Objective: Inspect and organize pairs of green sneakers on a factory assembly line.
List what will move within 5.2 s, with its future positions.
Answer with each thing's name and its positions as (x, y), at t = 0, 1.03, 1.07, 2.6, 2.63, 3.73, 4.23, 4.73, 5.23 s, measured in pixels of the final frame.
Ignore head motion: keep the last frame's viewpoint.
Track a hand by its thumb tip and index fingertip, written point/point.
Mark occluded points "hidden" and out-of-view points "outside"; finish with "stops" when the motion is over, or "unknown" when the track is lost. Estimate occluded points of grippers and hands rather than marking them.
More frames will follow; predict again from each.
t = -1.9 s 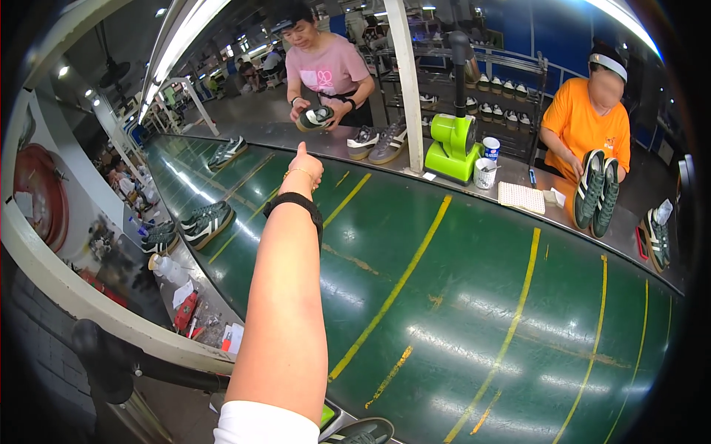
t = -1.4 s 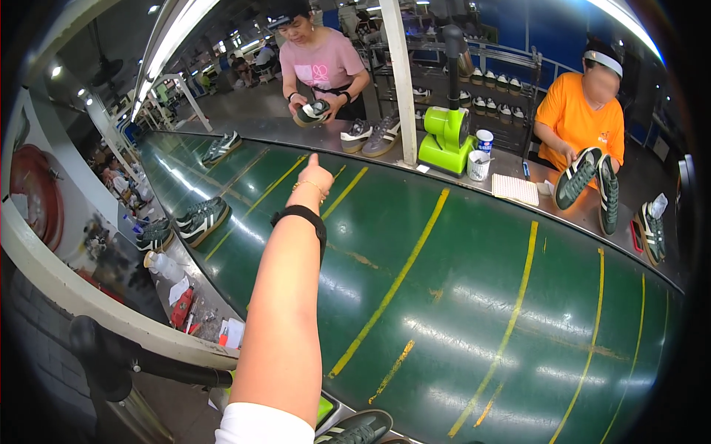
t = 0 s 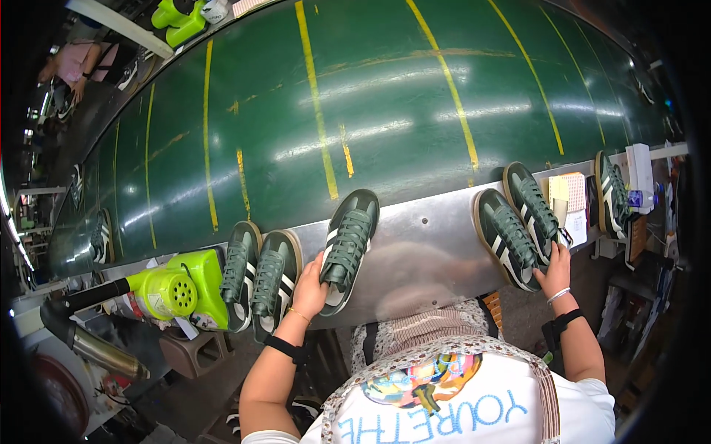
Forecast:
green sneaker with white stripes: (349, 249) (367, 257) stops
green sneaker with white stripes: (507, 238) (464, 230) (464, 230) (441, 239) (443, 240) (463, 238) (444, 262) (447, 263) (457, 261)
green sneaker with white stripes: (531, 211) (495, 207) (496, 208) (471, 221) (470, 221) (515, 217) (515, 227) stops
left hand: (326, 284)/(321, 252) (278, 332)/(265, 321) (281, 336)/(268, 325) (442, 277)/(428, 247) (441, 276)/(427, 247) (460, 298)/(456, 258) (421, 277)/(433, 249) (432, 275)/(436, 242) (415, 300)/(439, 252)
right hand: (542, 270)/(558, 242) (482, 263)/(497, 254) (480, 264)/(495, 253) (490, 258)/(503, 224) (492, 255)/(503, 223) (545, 280)/(534, 247) (567, 245)/(538, 233) (560, 255)/(541, 229) (569, 274)/(528, 236)

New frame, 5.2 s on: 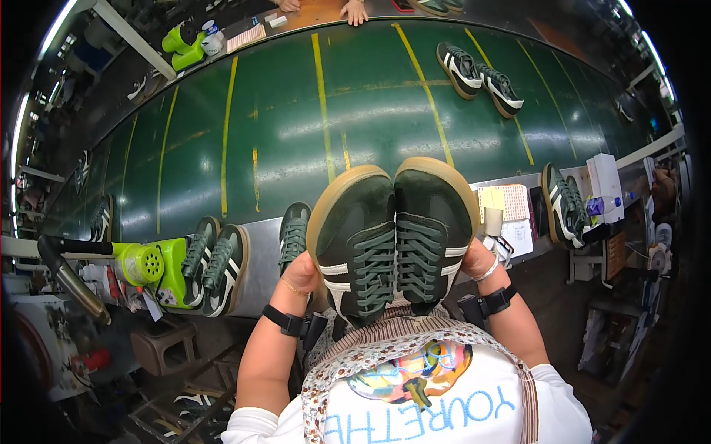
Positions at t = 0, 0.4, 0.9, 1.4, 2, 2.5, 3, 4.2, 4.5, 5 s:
green sneaker with white stripes: (353, 242) (362, 228) (373, 223) (443, 94) stops
green sneaker with white stripes: (433, 231) (425, 222) (425, 219) (493, 98) stops
green sneaker with white stripes: (560, 206) (560, 206) (560, 206) (560, 206) (554, 200) (514, 196) (373, 235) (371, 217) (363, 241) (368, 243)
green sneaker with white stripes: (575, 202) (575, 202) (575, 202) (575, 202) (575, 202) (545, 192) (414, 238) (452, 206) (450, 229) (445, 233)
left hand: (308, 264)/(340, 236) (334, 219)/(366, 216) (343, 218)/(372, 212) (378, 94)/(368, 110) (288, 236)/(294, 244) (386, 254)/(376, 242) (365, 269)/(348, 242) (335, 264)/(356, 230) (325, 239)/(355, 229) (335, 236)/(355, 234)
right hand: (469, 254)/(432, 227) (443, 213)/(412, 211) (434, 209)/(415, 209) (493, 105)/(483, 124) (554, 240)/(561, 232) (524, 252)/(535, 244) (419, 276)/(434, 237) (482, 241)/(453, 216) (478, 226)/(449, 219) (470, 226)/(451, 213)

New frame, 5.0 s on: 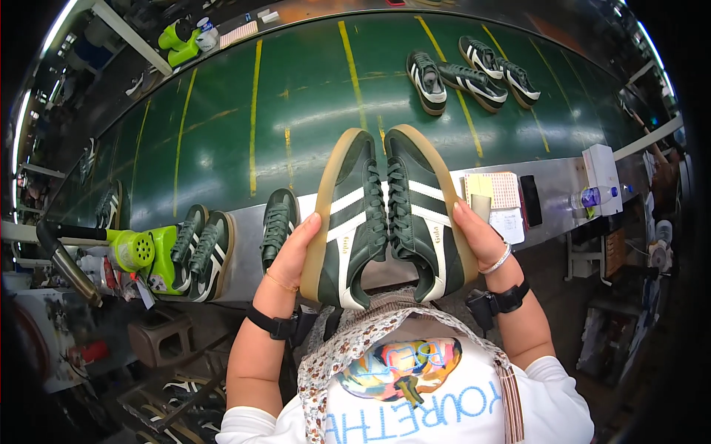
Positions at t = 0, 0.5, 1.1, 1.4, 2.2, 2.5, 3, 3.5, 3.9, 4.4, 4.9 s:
green sneaker with white stripes: (345, 220) (338, 210) (317, 185) (315, 182) (393, 167) (421, 181) (310, 275) (157, 342) (152, 366) (132, 332) (126, 336)
green sneaker with white stripes: (428, 213) (427, 210) (423, 242) (414, 235) stops
left hand: (316, 215)/(337, 214) (311, 205)/(337, 202) (330, 224)/(330, 193) (332, 221)/(330, 189) (359, 215)/(351, 179) (359, 223)/(355, 183) (271, 250)/(283, 211) (165, 325)/(175, 299) (174, 356)/(183, 333) (130, 329)/(140, 312) (126, 337)/(138, 323)
right hand: (454, 206)/(436, 195) (458, 200)/(436, 195) (432, 220)/(441, 208) (432, 176)/(433, 157) (398, 172)/(401, 152) (423, 222)/(418, 158) (316, 258)/(297, 204) (178, 342)/(165, 293) (176, 339)/(175, 322) (143, 303)/(144, 298) (140, 313)/(141, 310)

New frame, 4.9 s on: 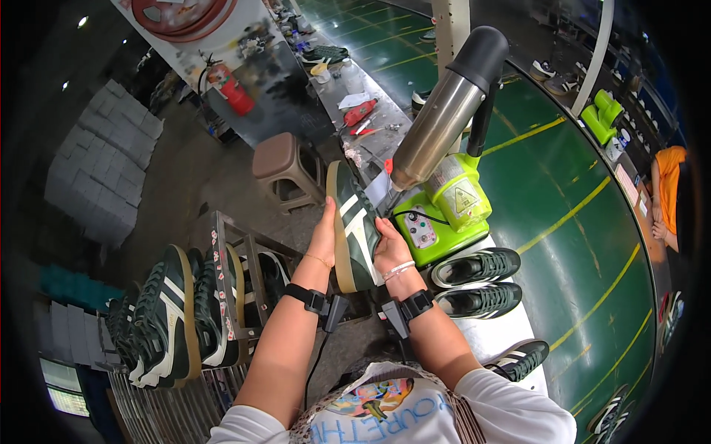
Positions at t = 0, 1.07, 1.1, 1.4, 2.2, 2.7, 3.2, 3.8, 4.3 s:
green sneaker with white stripes: (354, 228) (354, 236) (354, 236) (356, 239) (439, 344) (495, 401) (522, 421) (528, 427) (515, 421)
right hand: (377, 219)/(377, 215) (376, 229)/(377, 228) (376, 229)/(377, 228) (379, 232)/(381, 233) (456, 367)/(464, 369) (501, 420)/(506, 418) outside/(534, 431) outside outside/(519, 439)

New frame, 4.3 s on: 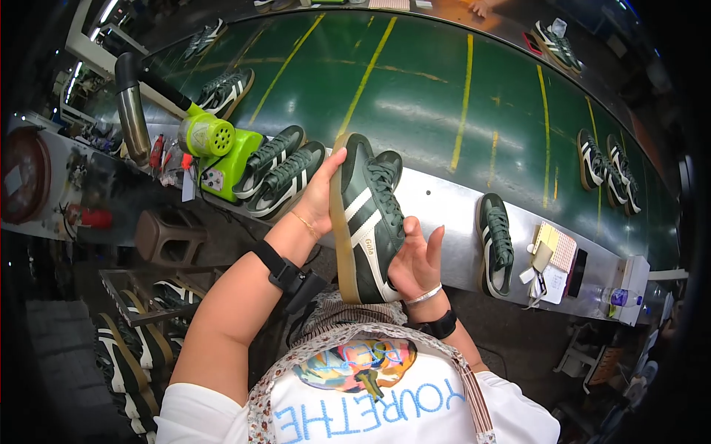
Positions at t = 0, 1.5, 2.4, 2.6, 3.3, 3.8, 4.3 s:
green sneaker with white stripes: (366, 220) (182, 226) (181, 226) (181, 224) (283, 189) (446, 213) (495, 236)
left hand: (344, 147)/(372, 159) (153, 219)/(175, 217) (150, 217)/(173, 217) (153, 217)/(174, 216) (249, 183)/(287, 175) (418, 190)/(436, 195) (480, 200)/(490, 216)
right hand: (443, 228)/(409, 232) (205, 187)/(181, 202) unknown

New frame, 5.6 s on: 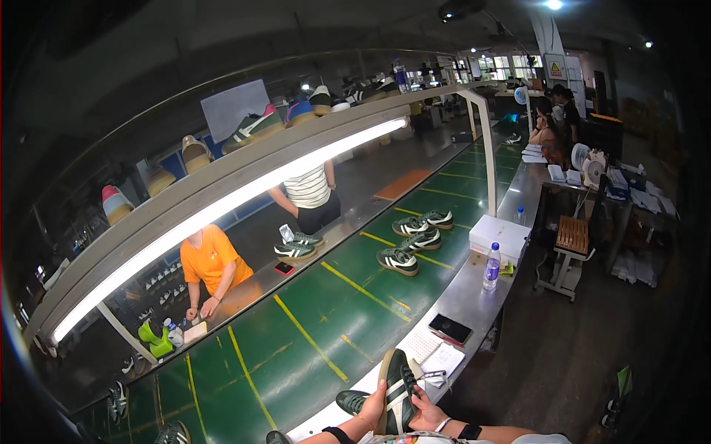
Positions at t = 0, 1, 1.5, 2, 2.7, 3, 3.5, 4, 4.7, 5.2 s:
green sneaker with white stripes: (398, 392) (410, 387) (410, 386) (410, 388) (416, 389) (417, 390) (426, 389) (465, 388) (489, 405) (494, 401)
left hand: (382, 382)/(391, 391) (397, 368)/(402, 381) (398, 370)/(403, 385) (395, 371)/(399, 385) (401, 373)/(403, 391) (400, 375)/(403, 390) (413, 371)/(411, 391) (460, 369)/(464, 385) (496, 374)/(499, 394) (495, 373)/(499, 393)
right hand: (412, 398)/(413, 389) (425, 389)/(427, 380) (426, 389)/(430, 380) (426, 390)/(430, 380) (431, 391)/(435, 383) (431, 394)/(436, 386) (436, 395)/(440, 387) (473, 398)/(478, 392) (499, 425)/(488, 426) (499, 414)/(484, 413)

